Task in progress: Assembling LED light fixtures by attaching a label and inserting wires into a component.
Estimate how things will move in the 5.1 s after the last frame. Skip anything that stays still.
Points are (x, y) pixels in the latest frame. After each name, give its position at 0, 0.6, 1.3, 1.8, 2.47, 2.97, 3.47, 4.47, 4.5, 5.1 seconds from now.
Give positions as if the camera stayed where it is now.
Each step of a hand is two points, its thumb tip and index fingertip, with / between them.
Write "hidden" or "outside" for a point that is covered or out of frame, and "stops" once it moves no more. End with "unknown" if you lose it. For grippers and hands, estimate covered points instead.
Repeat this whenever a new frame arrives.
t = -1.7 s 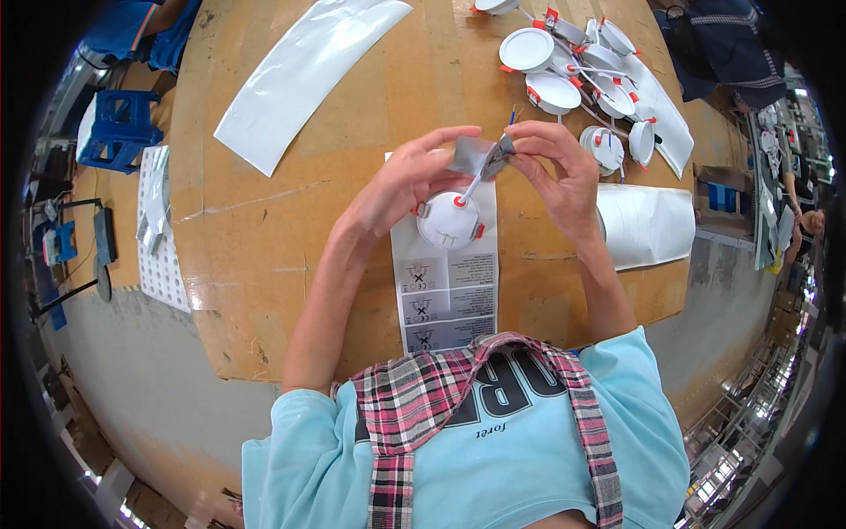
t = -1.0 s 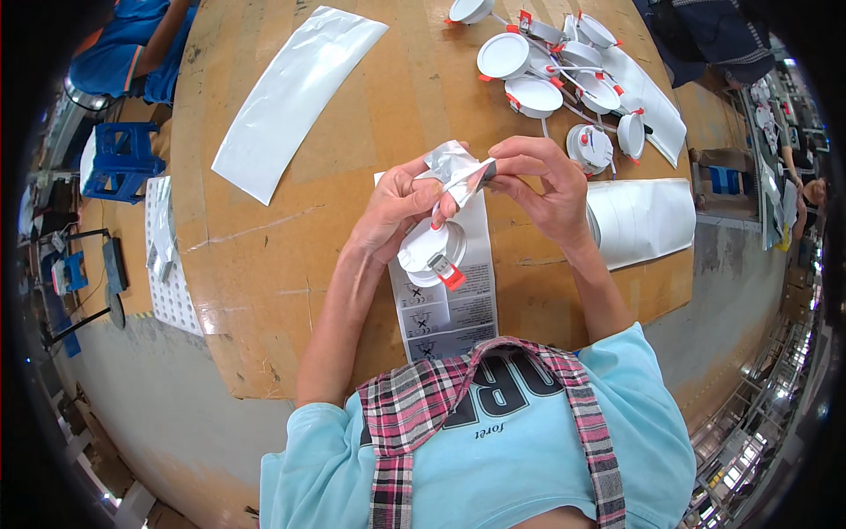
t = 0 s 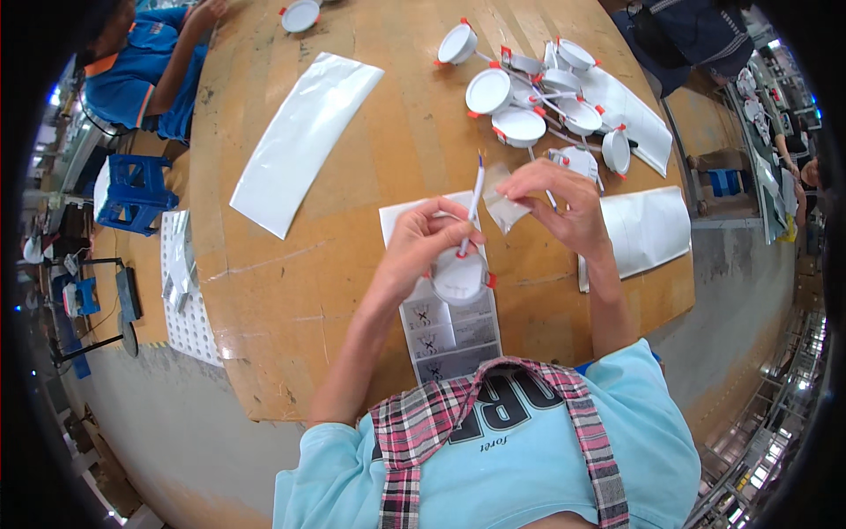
silver printed label: (504, 198) (477, 213) (462, 225) (458, 217) (470, 239) (493, 202) (510, 211) stops
white downlight with red clips and cable: (300, 16) (300, 16) (300, 16) (300, 16) (300, 16) (300, 16) (300, 17) (313, 56) (317, 55) (345, 51)
left hand: (467, 226)/(468, 221) (404, 187)/(455, 196) (446, 204)/(452, 203) (443, 204)/(452, 203) (439, 150)/(444, 134) (373, 123)/(376, 117) (329, 20)/(302, 8) (298, 54)/(306, 56) (299, 53)/(307, 55) (336, 47)/(329, 45)
right hand: (517, 200)/(514, 192) (497, 237)/(505, 227) (483, 251)/(486, 243) (488, 240)/(482, 221) (482, 245)/(471, 210) (502, 186)/(480, 169) (527, 183)/(498, 175) (529, 179)/(494, 176) stops

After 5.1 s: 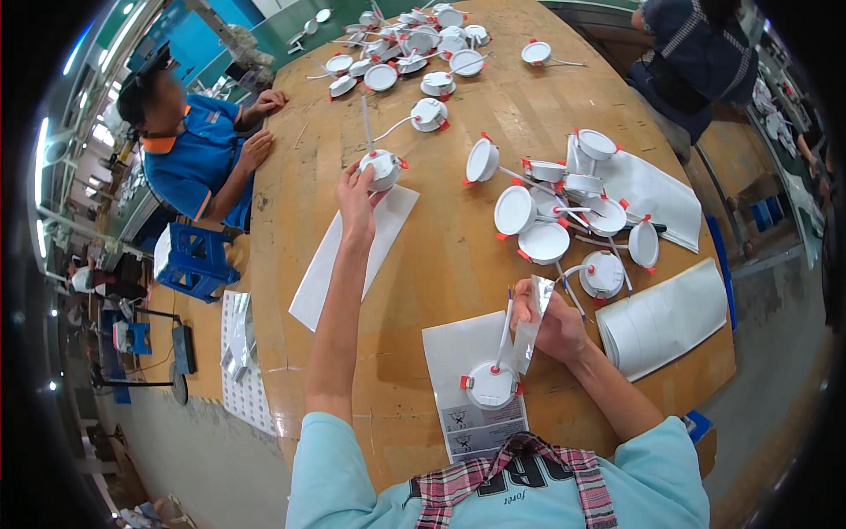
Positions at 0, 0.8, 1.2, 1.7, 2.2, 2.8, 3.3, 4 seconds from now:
silver printed label: (531, 323) (541, 338) (532, 330) (483, 325) (477, 331) (473, 306) (483, 306) (488, 299)
left hand: (370, 167)/(364, 162) (423, 226)/(426, 214) (439, 283)/(478, 286) (457, 293)/(494, 295) (471, 306)/(486, 298) (467, 303)/(484, 295) (471, 303)/(490, 291) (472, 303)/(492, 287)
right hand: (547, 296)/(516, 291) (552, 316)/(533, 296) (548, 335)/(559, 312) (503, 352)/(498, 347) (497, 361)/(491, 355) (495, 342)/(478, 324) (501, 316)/(504, 282) (503, 305)/(507, 275)

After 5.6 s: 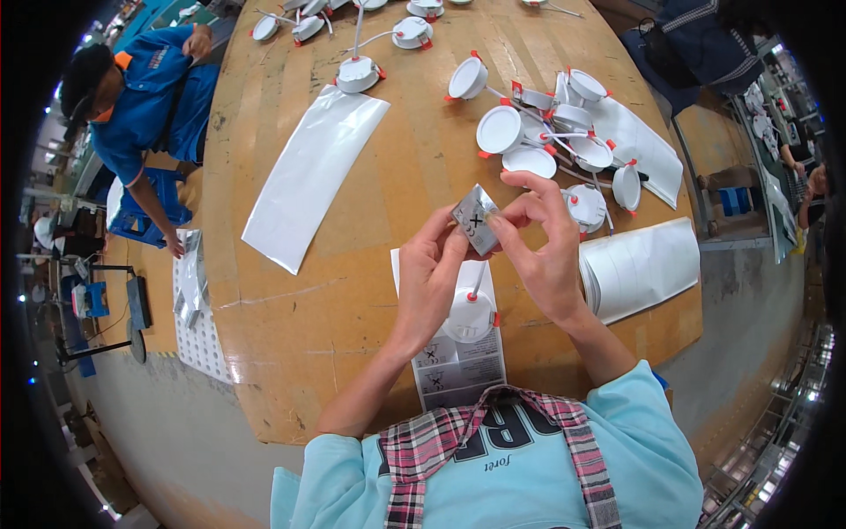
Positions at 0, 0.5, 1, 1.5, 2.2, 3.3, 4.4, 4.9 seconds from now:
silver printed label: (476, 220) (474, 224) (477, 233) (464, 236) (471, 220) (472, 222) stops
left hand: (465, 226)/(478, 207) (458, 221)/(474, 202) (458, 219)/(479, 202) (448, 221)/(465, 213) (455, 215)/(469, 199) (456, 224)/(471, 201) (447, 211)/(464, 208) (460, 215)/(460, 214)
right hand: (495, 223)/(508, 180) (492, 227)/(509, 182) (488, 263)/(504, 225) (475, 265)/(484, 246) (489, 228)/(495, 204) stops

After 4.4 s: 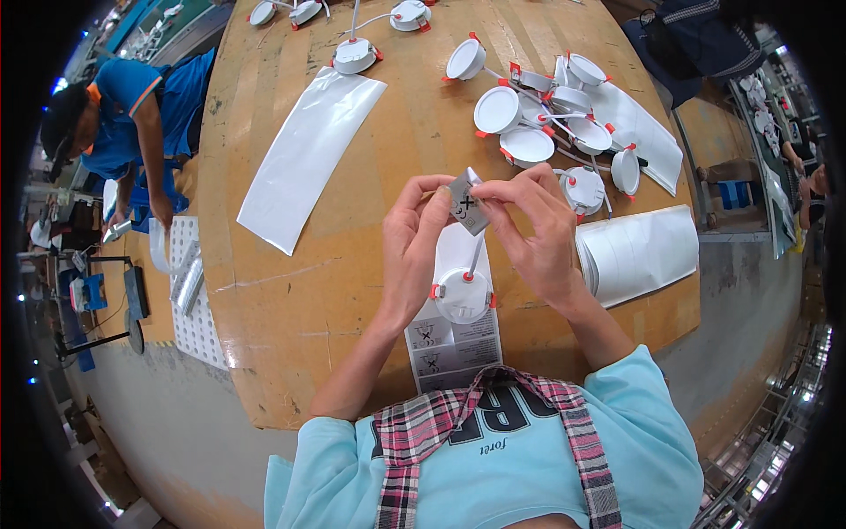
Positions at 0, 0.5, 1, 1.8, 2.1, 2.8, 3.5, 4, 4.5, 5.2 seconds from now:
silver printed label: (468, 201) (472, 206) (472, 208) (459, 162) (447, 158) (454, 176) (446, 234) (442, 236) (441, 232) (442, 239)
left hand: (442, 190)/(460, 188) (456, 195)/(455, 194) (456, 200)/(454, 203) (434, 168)/(443, 168) (424, 166)/(435, 169) (429, 177)/(439, 183) (425, 232)/(433, 234) (421, 237)/(427, 238) (423, 236)/(428, 236) (411, 227)/(425, 231)
right hand: (485, 205)/(483, 191) (489, 208)/(486, 187) (485, 193)/(485, 175) (473, 257)/(482, 252) (466, 258)/(474, 256) (462, 255)/(470, 255) (465, 261)/(465, 257) (465, 263)/(466, 261) (474, 243)/(479, 215) (458, 233)/(447, 215)

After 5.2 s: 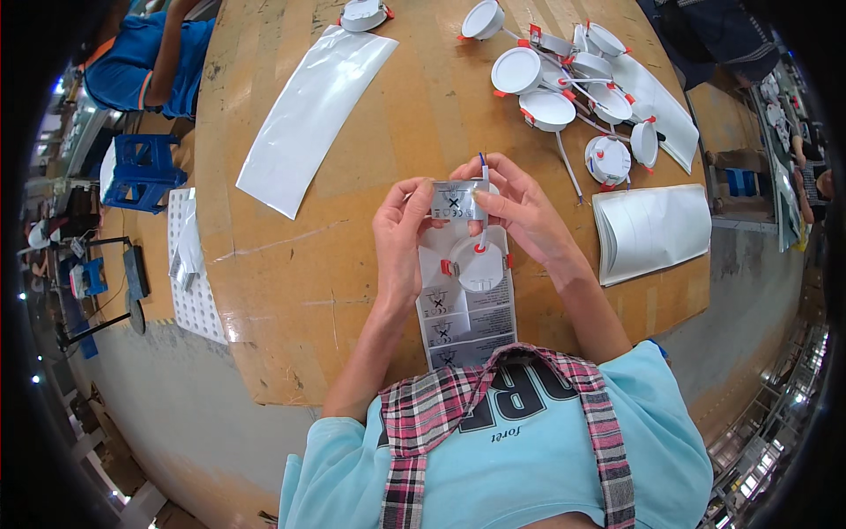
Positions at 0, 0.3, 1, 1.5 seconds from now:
left hand: (425, 187)/(440, 191) (440, 189)/(443, 194) (441, 186)/(444, 188) (447, 194)/(447, 195)
right hand: (477, 193)/(464, 175) (477, 201)/(468, 178) (479, 202)/(477, 177) (485, 203)/(490, 183)

